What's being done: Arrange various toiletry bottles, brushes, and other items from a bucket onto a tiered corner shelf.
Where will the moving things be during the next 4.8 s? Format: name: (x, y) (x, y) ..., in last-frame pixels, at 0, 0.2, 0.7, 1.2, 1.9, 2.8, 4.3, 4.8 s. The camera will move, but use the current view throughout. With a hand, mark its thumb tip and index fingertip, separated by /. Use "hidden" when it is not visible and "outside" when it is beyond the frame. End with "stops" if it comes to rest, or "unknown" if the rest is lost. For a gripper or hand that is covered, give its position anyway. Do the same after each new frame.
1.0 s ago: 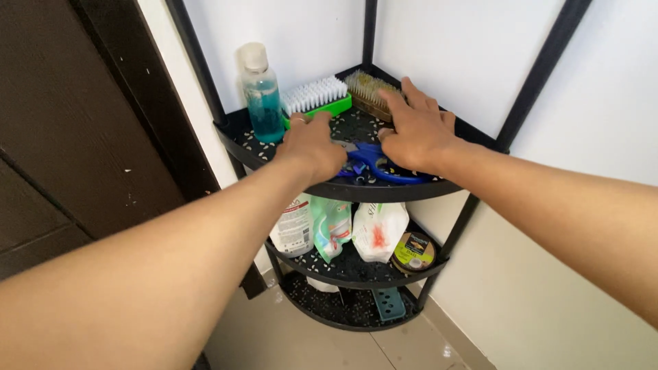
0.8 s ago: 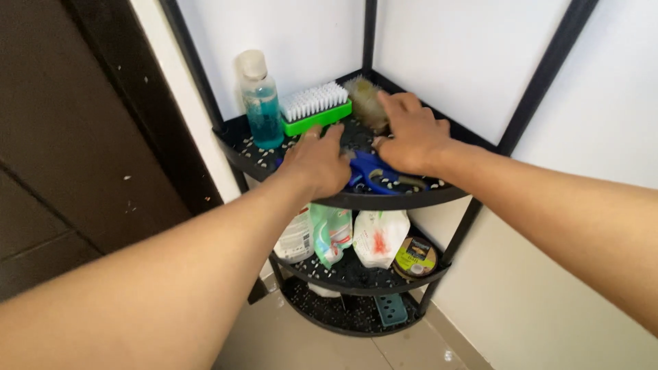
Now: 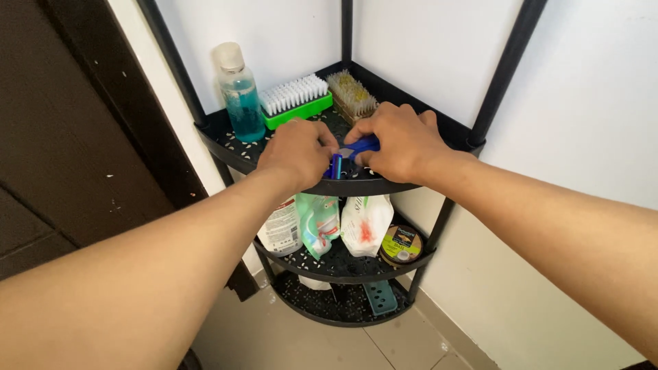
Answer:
blue-handled scissors: (359, 148) (365, 154) (355, 180) stops
left hand: (330, 150)/(330, 145) (323, 139)/(332, 135) (299, 149)/(302, 142) (281, 120)/(270, 111) outside (246, 41)/(186, 19) (369, 8)/outside (370, 17)/outside
right hand: (360, 164)/(352, 148) (383, 165)/(363, 153) (357, 173)/(348, 148) (328, 126)/(335, 87) outside (282, 38)/(292, 29) (376, 1)/outside (377, 9)/outside

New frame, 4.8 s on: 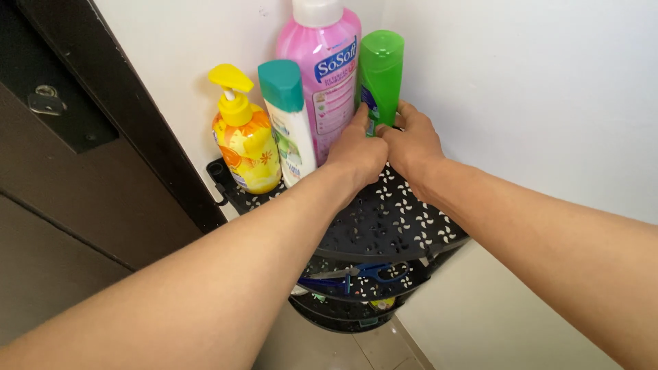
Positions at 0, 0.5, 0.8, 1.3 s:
green shampoo bottle: (379, 84) (367, 75) (344, 51) (344, 51)
left hand: (374, 147)/(360, 101) (349, 151)/(343, 139) (341, 159)/(337, 160) (310, 165)/(316, 168)
right hand: (381, 130)/(386, 101) (374, 129)/(390, 93) (360, 132)/(387, 94) (330, 153)/(355, 131)

